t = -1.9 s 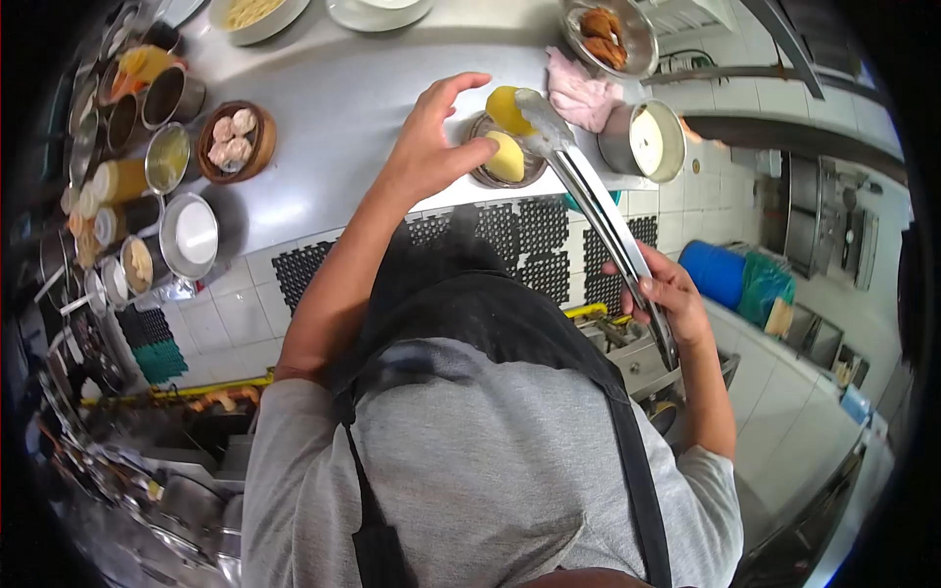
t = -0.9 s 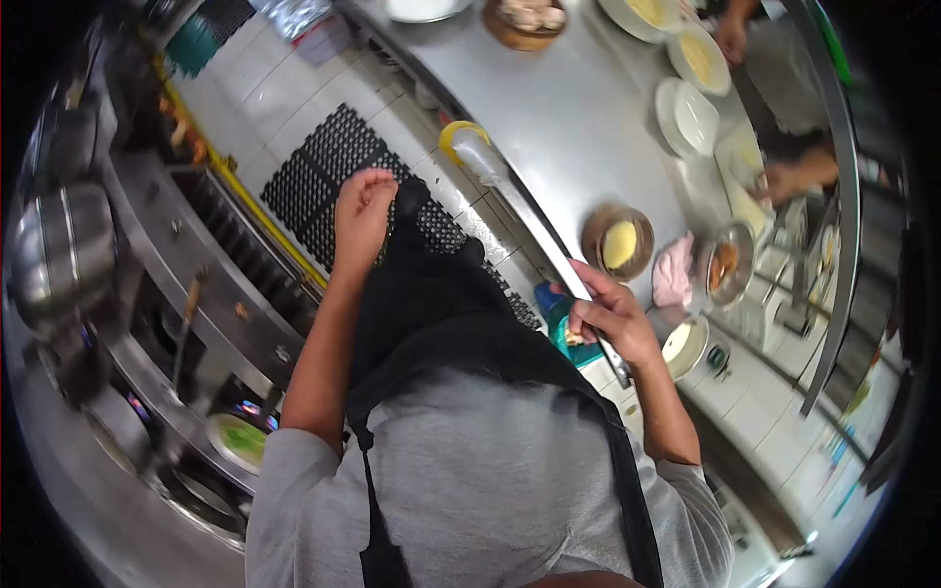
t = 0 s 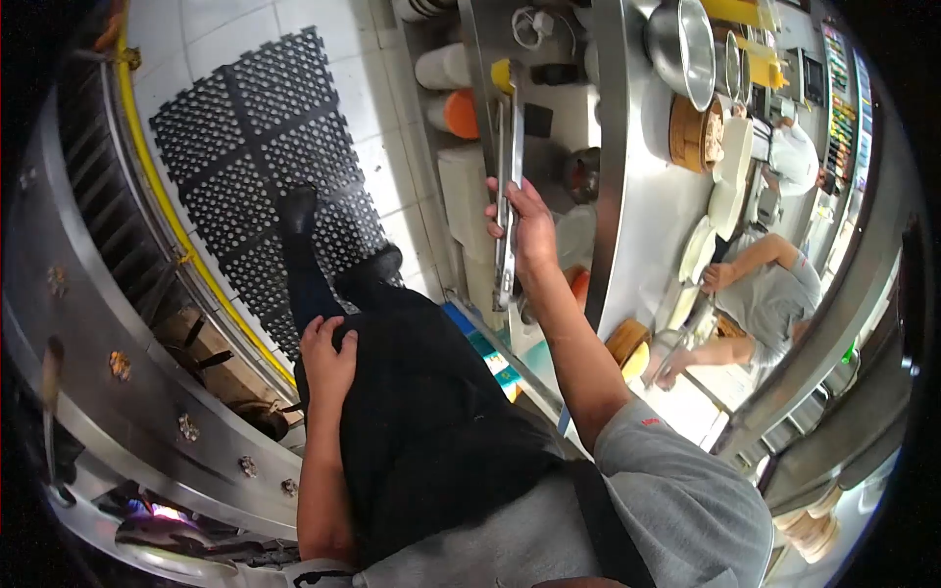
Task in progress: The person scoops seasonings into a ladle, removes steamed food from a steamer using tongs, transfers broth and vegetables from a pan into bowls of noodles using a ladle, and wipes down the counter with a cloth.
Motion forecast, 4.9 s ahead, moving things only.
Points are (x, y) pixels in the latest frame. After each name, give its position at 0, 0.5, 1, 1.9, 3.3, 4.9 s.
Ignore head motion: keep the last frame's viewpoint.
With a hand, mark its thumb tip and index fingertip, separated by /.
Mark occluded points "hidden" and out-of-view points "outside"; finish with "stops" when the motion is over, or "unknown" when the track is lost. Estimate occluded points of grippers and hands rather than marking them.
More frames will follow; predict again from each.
metal tongs: (509, 179) (513, 226) (548, 293) (564, 408) hidden hidden
small yellow bun: (503, 73) (511, 123) (580, 211) hidden hidden hidden
bamboo steamer basket with pink dumplings: (697, 132) (697, 132) (697, 132) (697, 132) (697, 132) (721, 182)
left hand: (351, 336)/(338, 321) (356, 331)/(347, 319) (356, 340)/(347, 327) (361, 365)/(349, 347) unknown
right hand: (513, 186)/(504, 175) (517, 227)/(510, 216) (556, 297)/(549, 288) (570, 399)/(569, 392) unknown

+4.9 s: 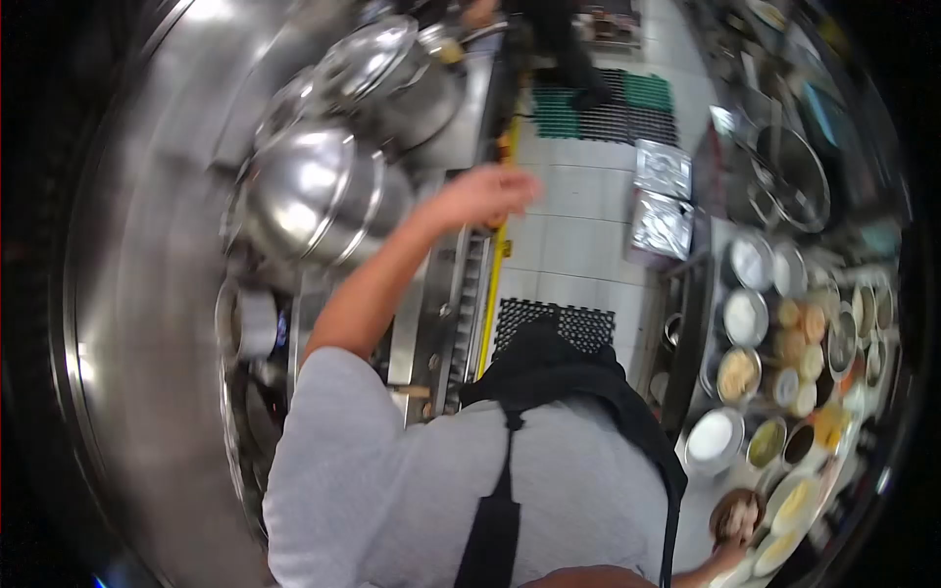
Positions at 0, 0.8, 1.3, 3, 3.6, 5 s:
bamboo steamer basket with pink dumplings: (737, 517) (424, 90) (278, 206) hidden hidden hidden
domed steel steamer lid: (324, 194) (278, 216) (242, 245) (331, 193) stops
left hand: (527, 189)/(531, 188) (203, 182)/(206, 171) (185, 203)/(190, 195) (513, 511)/(517, 509) (527, 543)/(530, 539) outside
right hand: (739, 528)/(744, 533) (407, 58)/(408, 54) (268, 183)/(276, 175) (465, 305)/(452, 292) (414, 544)/(410, 537) outside

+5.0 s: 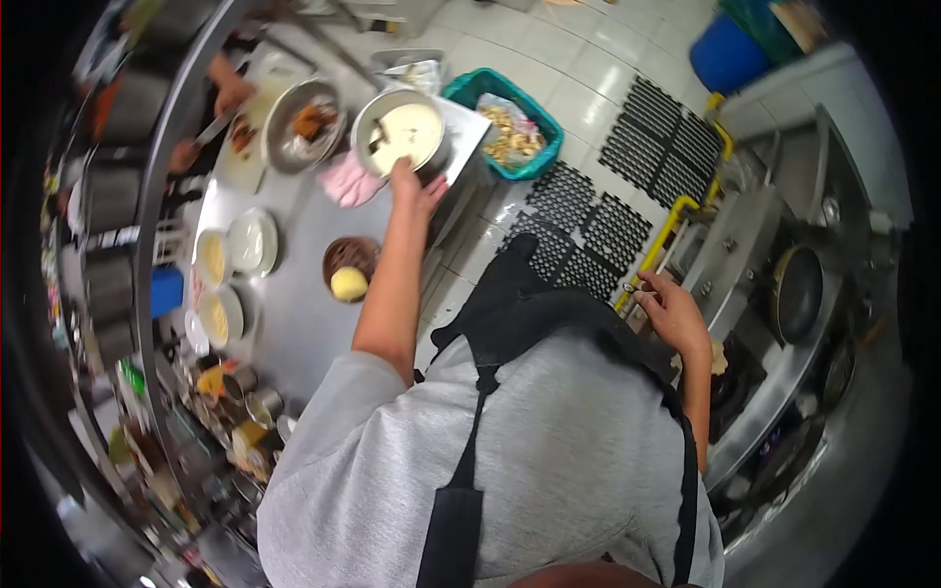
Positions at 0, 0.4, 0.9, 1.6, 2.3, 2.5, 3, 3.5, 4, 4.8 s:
bamboo steamer basket with a yellow bun: (351, 269) hidden hidden hidden (351, 262) (352, 261) (478, 284) (387, 312) (375, 357) hidden
metal pot of pale batter: (401, 135) (424, 138) (710, 262) (714, 404) (713, 389) (711, 389) (712, 386) (715, 382) (702, 389) (711, 386)
pink cloth: (348, 181) (348, 181) (348, 181) (348, 181) (348, 181) (348, 181) (348, 181) (348, 181) (348, 181) (466, 247)
left hand: (409, 153)/(412, 163) (412, 167)/(420, 166) (660, 229)/(649, 231) (721, 374)/(711, 374) (726, 370)/(712, 358) (725, 371)/(713, 359) (724, 370)/(715, 355) (725, 370)/(718, 357) (713, 374)/(703, 366) (728, 368)/(719, 356)
right hand: (640, 297)/(642, 279) (651, 303)/(656, 299) (729, 312)/(727, 311) (695, 417)/(686, 414) (346, 244)/(355, 229) (350, 247)/(357, 237) (473, 262)/(477, 253) (396, 307)/(393, 304) (435, 331)/(426, 329) (463, 267)/(454, 260)

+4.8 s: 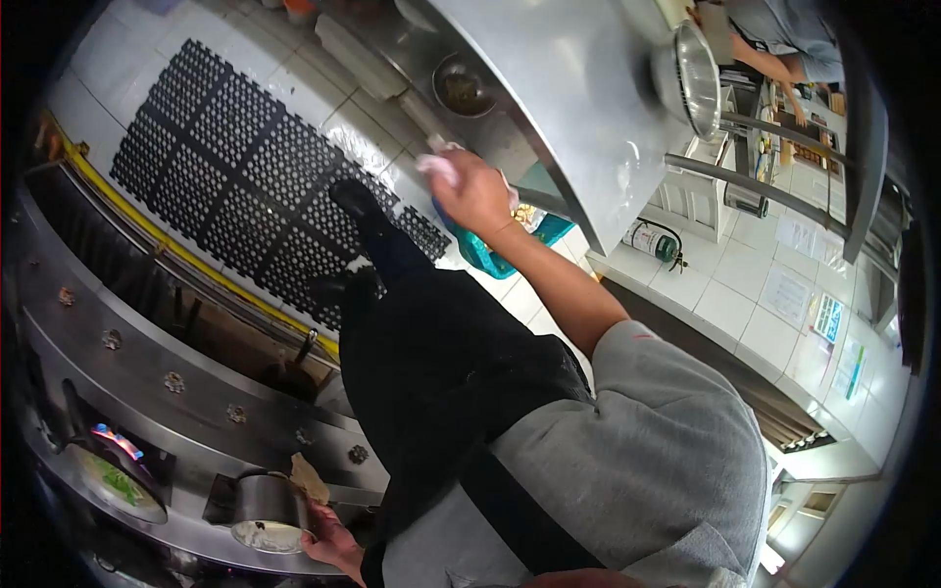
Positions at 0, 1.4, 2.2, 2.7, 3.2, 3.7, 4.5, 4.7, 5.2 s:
metal pot of pale batter: (269, 512) (275, 518) (272, 512) (274, 516) (278, 520) (273, 513) (280, 516) (281, 522) (342, 546)
pink cloth: (453, 173) (442, 200) (591, 176) (509, 162) (517, 148) (441, 131) (601, 134) hidden hidden
left hand: (303, 529)/(301, 505) (311, 539)/(307, 514) (289, 516)/(286, 488) (303, 529)/(299, 507) (304, 526)/(300, 508) (311, 536)/(300, 503) (312, 525)/(296, 501) (314, 529)/(298, 507) (381, 548)/(357, 529)
right hand: (436, 167)/(444, 152) (445, 187)/(456, 183) (626, 151)/(636, 148) (512, 138)/(518, 127) (524, 134)/(550, 133) (486, 93)/(488, 41) (617, 109)/(640, 91) (439, 68)/(449, 10) (286, 464)/(250, 436)

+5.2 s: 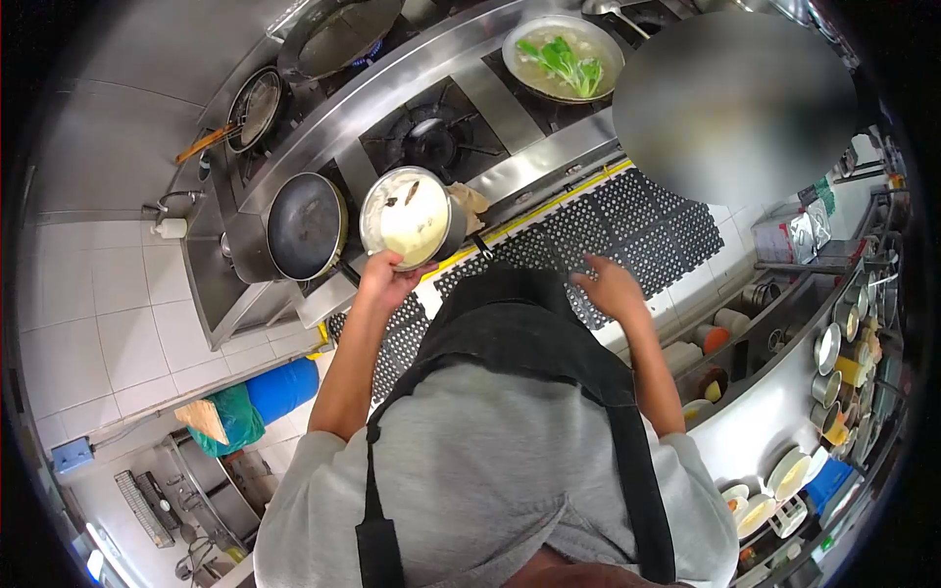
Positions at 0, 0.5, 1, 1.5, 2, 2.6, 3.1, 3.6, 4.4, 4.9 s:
metal pot of pale batter: (410, 218) (382, 219) (415, 142) (496, 135) (520, 151) (518, 146) (504, 134) (521, 158) (603, 190) (569, 175)
metal mesh strainer: (257, 110) (257, 110) (257, 110) (257, 110) (257, 110) (268, 120) (239, 101) (248, 45) (335, 17) (336, 13)
left hand: (400, 257)/(412, 240) (374, 251)/(388, 236) (396, 169)/(411, 167) (462, 136)/(468, 138) (265, 136)/(276, 134) (195, 159)/(209, 144) (211, 180)/(228, 167) (232, 104)/(238, 102) (339, 57)/(338, 60) (341, 50)/(342, 46)
right hand: (578, 278)/(590, 258) (426, 189)/(439, 191) (444, 146)/(455, 152) (527, 157)/(523, 168) (546, 169)/(544, 180) (527, 182)/(542, 174) (528, 149)/(528, 158) (554, 178)/(552, 187) (631, 225)/(632, 233) (603, 208)/(602, 216)

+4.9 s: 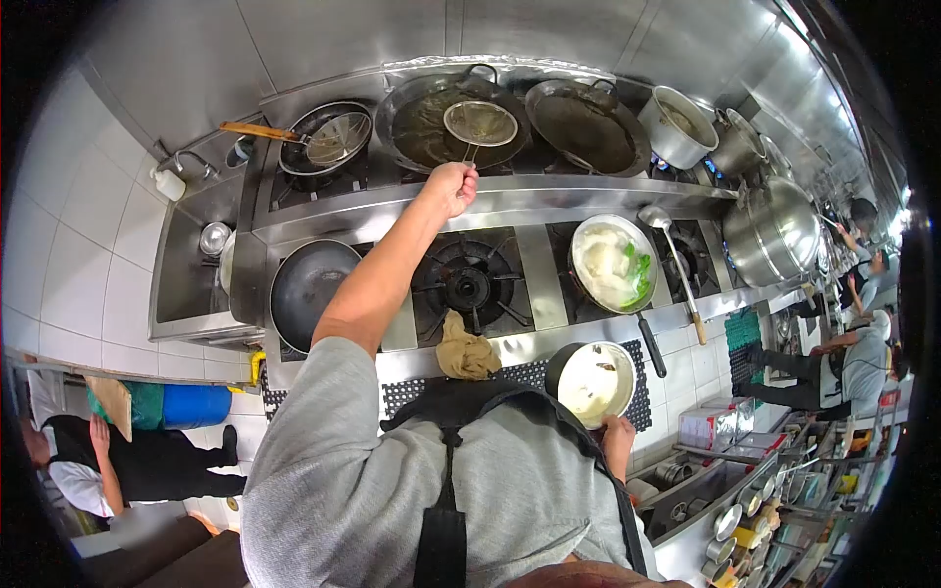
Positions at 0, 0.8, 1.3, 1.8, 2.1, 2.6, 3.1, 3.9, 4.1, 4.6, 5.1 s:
metal pot of pale batter: (593, 384) (571, 352) (552, 346) (558, 350) (556, 349) (560, 353) (554, 361) (482, 338) (463, 327) (433, 264) (430, 272)
metal mesh strainer: (481, 123) (343, 101) (288, 104) (303, 121) (307, 117) (302, 91) (374, 143) stops
left hand: (469, 171)/(473, 167) (336, 165)/(345, 160) (274, 179)/(271, 165) (258, 168)/(263, 161) (260, 171)/(264, 161) (258, 175)/(265, 166) (207, 217)/(237, 192) (440, 344)/(444, 353) (434, 347)/(436, 351) (385, 355)/(388, 360) (361, 380)/(366, 388)
right hand: (608, 418)/(605, 423) (589, 392)/(588, 398) (573, 378)/(571, 384) (575, 383)/(569, 386) (576, 383)/(573, 388) (576, 388)/(569, 394) (572, 396)/(565, 400) (515, 357)/(513, 365) (498, 339)/(496, 345) (464, 276)/(461, 286) (465, 274)/(463, 284)

